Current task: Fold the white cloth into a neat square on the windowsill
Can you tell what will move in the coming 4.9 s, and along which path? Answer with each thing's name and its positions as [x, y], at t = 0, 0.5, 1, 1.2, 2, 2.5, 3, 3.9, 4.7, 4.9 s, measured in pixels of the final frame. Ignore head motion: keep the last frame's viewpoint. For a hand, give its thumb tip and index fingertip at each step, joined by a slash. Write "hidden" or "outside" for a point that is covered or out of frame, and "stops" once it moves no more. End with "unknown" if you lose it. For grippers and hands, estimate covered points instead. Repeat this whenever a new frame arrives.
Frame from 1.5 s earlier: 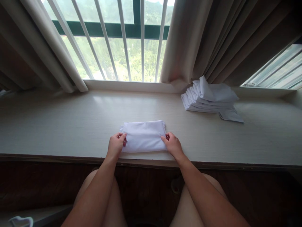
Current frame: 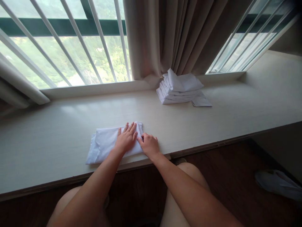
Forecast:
right hand: [137, 138]/[141, 139] [141, 146]/[145, 150] [141, 142]/[143, 137] [140, 137]/[140, 131] [133, 131]/[137, 123] [126, 132]/[131, 123] unknown

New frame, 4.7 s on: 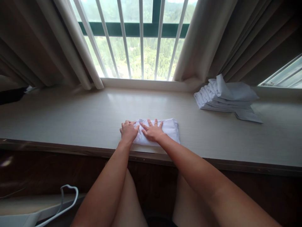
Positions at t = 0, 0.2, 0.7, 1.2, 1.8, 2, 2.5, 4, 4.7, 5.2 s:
left hand: [139, 125]/[136, 123] [140, 126]/[139, 125] [141, 121]/[138, 122] [141, 124]/[136, 124] [138, 136]/[132, 141] [137, 140]/[132, 144] [136, 140]/[131, 143] [144, 125]/[141, 119] stops

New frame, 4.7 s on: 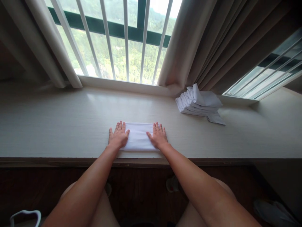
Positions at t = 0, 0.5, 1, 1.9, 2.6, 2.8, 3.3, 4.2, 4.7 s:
white folded cloth: [139, 136] [138, 136] [140, 137] [144, 141] [141, 135] [140, 136] [140, 134] [144, 136] [143, 135]
left hand: [128, 129]/[124, 122] [128, 129]/[124, 122] [134, 160]/[138, 144] [132, 123]/[127, 118] [128, 123]/[125, 124] [128, 127]/[125, 127] [131, 125]/[130, 121] [142, 133]/[137, 122] [143, 133]/[138, 123]
right hand: [147, 132]/[155, 123] [147, 131]/[154, 123] [145, 164]/[143, 143] [164, 122]/[160, 118] [149, 130]/[149, 122] [145, 136]/[146, 126] [143, 140]/[147, 125] [154, 127]/[152, 122] [149, 144]/[150, 131]

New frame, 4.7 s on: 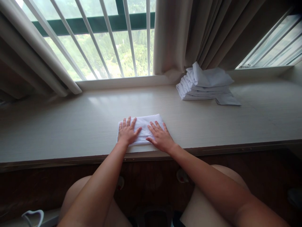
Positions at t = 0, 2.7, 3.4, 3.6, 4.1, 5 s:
left hand: [141, 128]/[136, 118] [141, 128]/[135, 118] [140, 127]/[135, 118] [130, 123]/[128, 118] [147, 125]/[147, 118] [126, 126]/[123, 120]
right hand: [147, 138]/[148, 125] [146, 128]/[141, 125] [142, 128]/[147, 117] [142, 128]/[147, 117] [145, 128]/[147, 118] unknown

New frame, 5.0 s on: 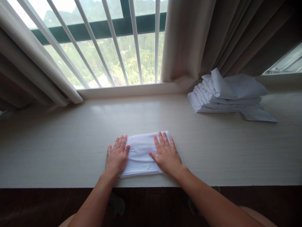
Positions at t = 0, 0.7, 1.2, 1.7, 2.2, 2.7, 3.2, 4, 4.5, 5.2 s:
left hand: [128, 146]/[126, 136] [144, 144]/[142, 132] [148, 144]/[146, 134] [138, 146]/[137, 136] [128, 148]/[125, 139] [113, 143]/[107, 134] [142, 138]/[139, 130] [143, 141]/[140, 132] [133, 145]/[131, 135] [128, 146]/[124, 137]

